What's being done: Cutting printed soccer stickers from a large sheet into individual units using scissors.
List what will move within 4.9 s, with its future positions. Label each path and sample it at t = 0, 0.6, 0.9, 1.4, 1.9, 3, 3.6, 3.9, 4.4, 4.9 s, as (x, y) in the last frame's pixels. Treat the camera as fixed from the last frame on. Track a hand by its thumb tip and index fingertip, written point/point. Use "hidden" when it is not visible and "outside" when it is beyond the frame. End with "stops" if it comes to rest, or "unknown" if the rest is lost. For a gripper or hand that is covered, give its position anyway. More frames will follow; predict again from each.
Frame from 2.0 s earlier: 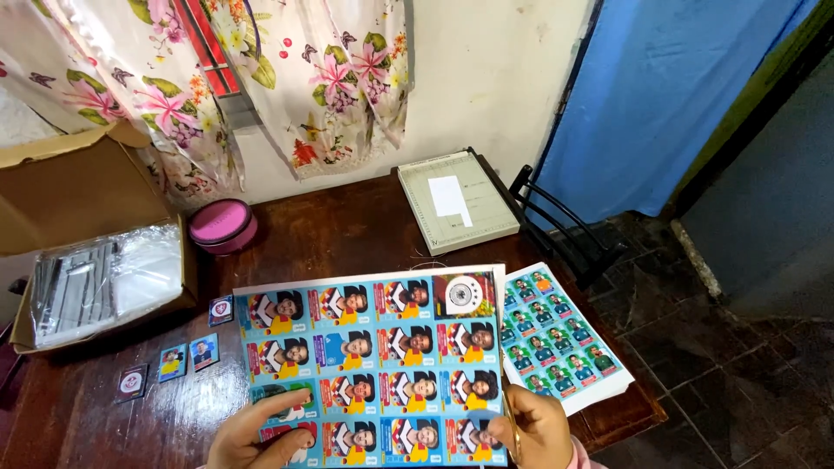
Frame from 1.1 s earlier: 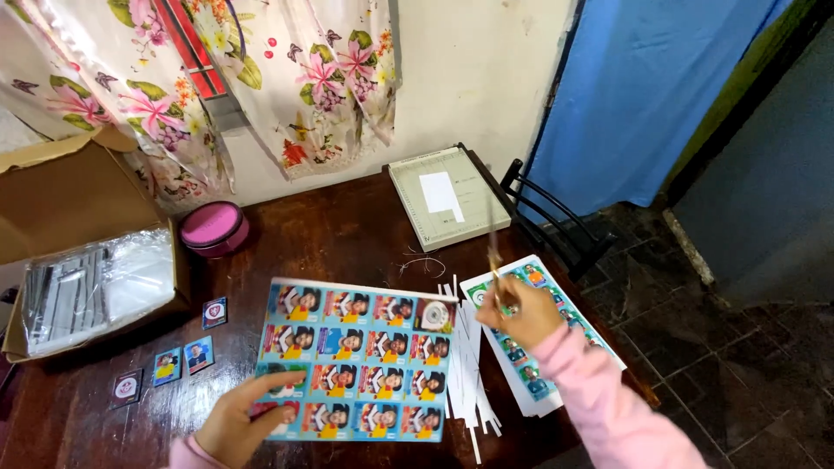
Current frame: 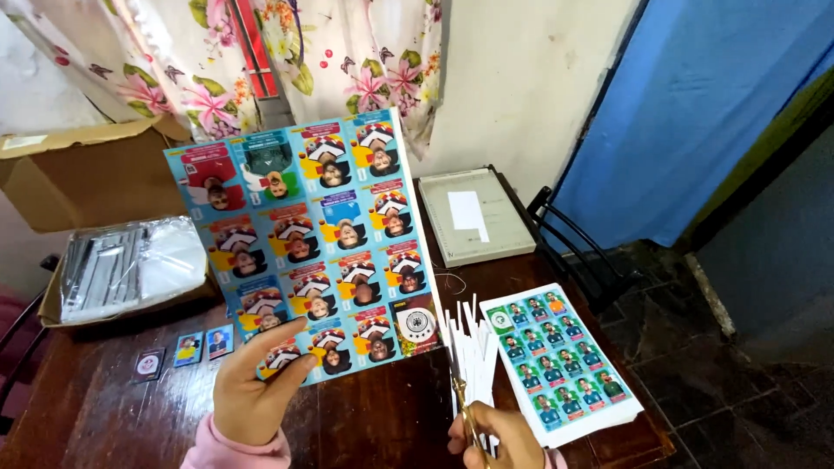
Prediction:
blue soccer sticker sheet: (317, 254) (330, 263) (331, 265) (330, 262) (329, 263) (347, 279) (372, 305) stops
gold-handled scissors: (459, 384) (467, 389) (467, 389) (468, 389) (470, 387) (469, 392) (480, 379) stops
left hand: (314, 361)/(302, 325) (326, 370)/(316, 333) (326, 370)/(317, 334) (325, 371)/(316, 335) (326, 372)/(315, 337) (329, 387)/(322, 348) (343, 407)/(340, 370) stops
right hand: (469, 447)/(461, 432) (485, 449)/(467, 429) (486, 449)/(469, 436) (486, 447)/(470, 437) (478, 452)/(479, 452) (486, 454)/(477, 451) (491, 438)/(488, 394) (491, 445)/(494, 404) (476, 438)/(478, 437) (472, 438)/(479, 439)

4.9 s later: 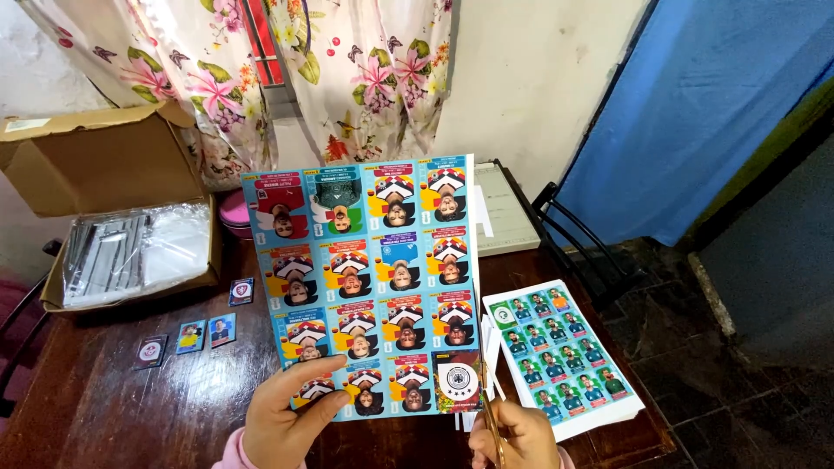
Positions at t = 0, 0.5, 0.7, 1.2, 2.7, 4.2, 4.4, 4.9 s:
blue soccer sticker sheet: (371, 294) (380, 304) (378, 313) (389, 338) (386, 354) (389, 365) stops
gold-handled scissors: (481, 374) (479, 389) (475, 397) (486, 390) (492, 403) (494, 394) (498, 389) (500, 386)
left hand: (343, 398)/(339, 362) (309, 409)/(320, 358) (315, 406)/(329, 368) (335, 405)/(340, 355) (339, 421)/(342, 372) (339, 424)/(345, 376) (342, 429)/(348, 381) (343, 428)/(349, 382)
right hand: (472, 433)/(479, 433) (469, 447)/(475, 433) (472, 452)/(482, 446) (499, 446)/(488, 406) (487, 441)/(460, 398) (485, 433)/(465, 400) (489, 426)/(467, 391) (480, 420)/(471, 394)

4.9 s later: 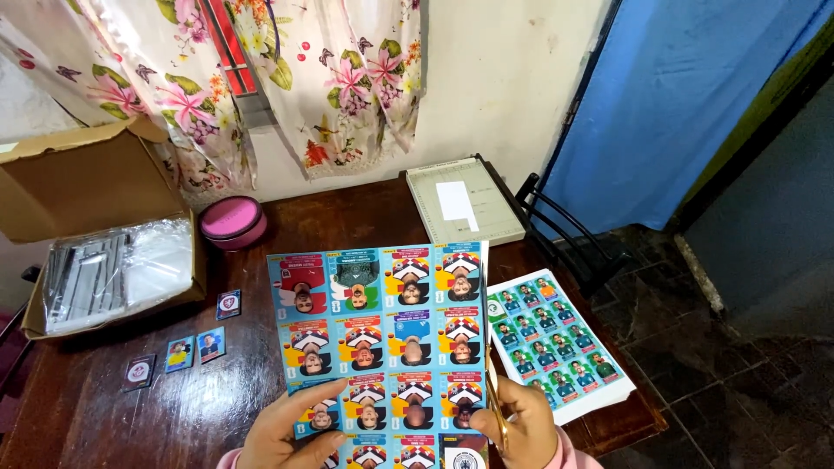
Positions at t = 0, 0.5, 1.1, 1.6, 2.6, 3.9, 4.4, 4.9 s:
blue soccer sticker sheet: (384, 373) (385, 373) (392, 378) (392, 381) (297, 369) (359, 355) (290, 313) (245, 260)
gold-handled scissors: (490, 380) (490, 379) (497, 374) (497, 375) (488, 415) (389, 262) (400, 213) (383, 369)
left hand: (337, 435)/(340, 388) (336, 435)/(340, 388) (344, 440)/(347, 391) (345, 440)/(347, 392) (279, 436)/(269, 389) (295, 433)/(286, 420) (269, 386)/(260, 358) (243, 346)/(222, 309)
right hand: (472, 416)/(463, 390) (467, 415)/(463, 389) (479, 407)/(470, 381) (478, 406)/(474, 383) (504, 415)/(485, 441) (408, 305)/(405, 293) (404, 280)/(410, 258) (389, 417)/(391, 419)

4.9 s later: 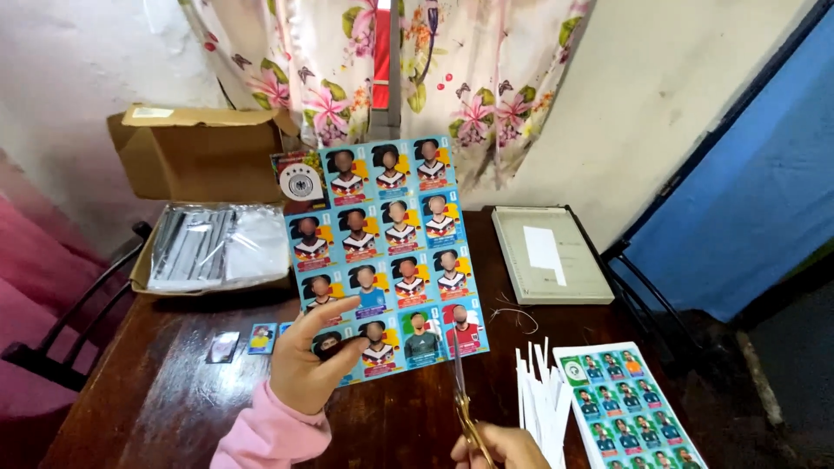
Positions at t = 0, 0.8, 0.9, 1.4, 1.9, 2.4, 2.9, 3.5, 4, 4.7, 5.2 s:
blue soccer sticker sheet: (383, 261) (386, 261) (386, 260) (388, 264) (392, 266) (397, 264) (393, 263) (395, 264) (383, 272) (387, 307) (403, 329)
gold-handled scissors: (461, 401) (472, 401) (472, 400) (470, 403) (469, 408) (473, 410) (471, 406) (470, 403) (463, 406) (453, 409) (461, 418)
left hand: (363, 345)/(355, 303) (366, 350)/(358, 309) (367, 352)/(358, 309) (368, 356)/(360, 313) (369, 359)/(361, 314) (371, 359)/(364, 316) (371, 360)/(363, 317) (370, 358)/(362, 316) (360, 367)/(352, 324) (358, 398)/(353, 355) (373, 420)/(367, 376)
right hand: (467, 456)/(461, 457) (490, 464)/(470, 453) (491, 463)/(471, 452) (489, 463)/(469, 456) outside/(468, 458) outside/(470, 461) outside outside unknown

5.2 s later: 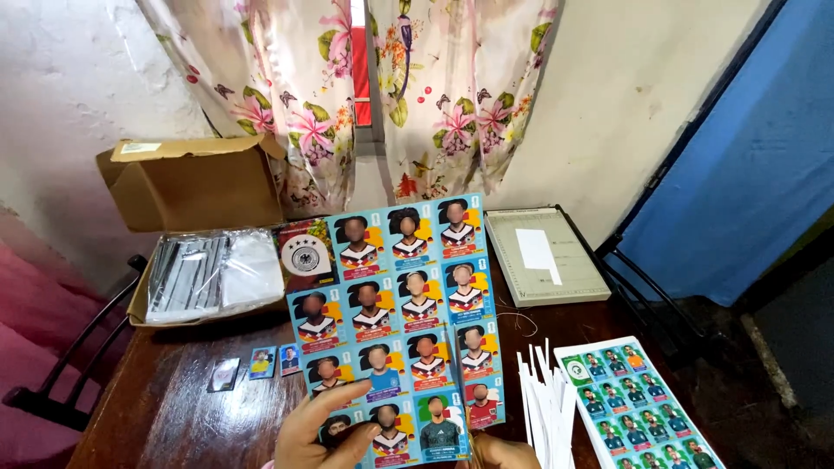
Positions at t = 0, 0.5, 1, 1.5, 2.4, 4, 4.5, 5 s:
blue soccer sticker sheet: (395, 336) (391, 337) (385, 337) (385, 346) (396, 371) hidden hidden (400, 392)
gold-handled scissors: (464, 419) (458, 418) (450, 416) (450, 403) (457, 415) (462, 393) (470, 386) (462, 392)
strip of four soccer stickers: hidden hidden hidden hidden hidden hidden (497, 365) (479, 367)
left hand: (371, 429)/(361, 386) (369, 428)/(359, 387) (364, 423)/(353, 388) (343, 435)/(347, 392) (342, 439)/(352, 410) unknown
right hand: (465, 458)/(462, 445) (462, 459)/(473, 461) (464, 462)/(472, 466) (459, 458)/(455, 449) (460, 455)/(467, 457) (461, 448)/(477, 450) (460, 438)/(472, 441) (448, 421)/(453, 424)

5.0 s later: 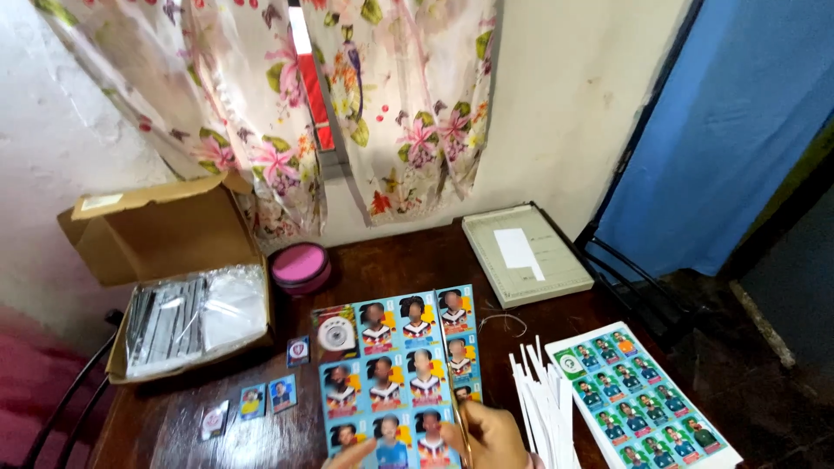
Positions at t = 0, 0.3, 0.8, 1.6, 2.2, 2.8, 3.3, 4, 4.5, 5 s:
blue soccer sticker sheet: (401, 404) (386, 410) (285, 386) (344, 307) (358, 304) (359, 305) (359, 306) (357, 308) (355, 311) (367, 334)
gold-handled scissors: (455, 397) (445, 393) (533, 409) (462, 428) (460, 430) (464, 433) (463, 433) (462, 438) (469, 451) (463, 457)
strip of four soccer stickers: (463, 371) (447, 404) (454, 427) stops
left hand: (370, 463)/(377, 438) outside/(368, 432) (305, 448)/(282, 410) (368, 393)/(338, 342) (377, 391)/(351, 341) (380, 394)/(352, 345) (379, 396)/(350, 346) (378, 400)/(351, 349) (377, 403)/(348, 351) (391, 427)/(361, 370)
right hand: (443, 429)/(450, 431) (438, 406)/(439, 416) (529, 442)/(530, 455) outside outside outside outside outside outside outside

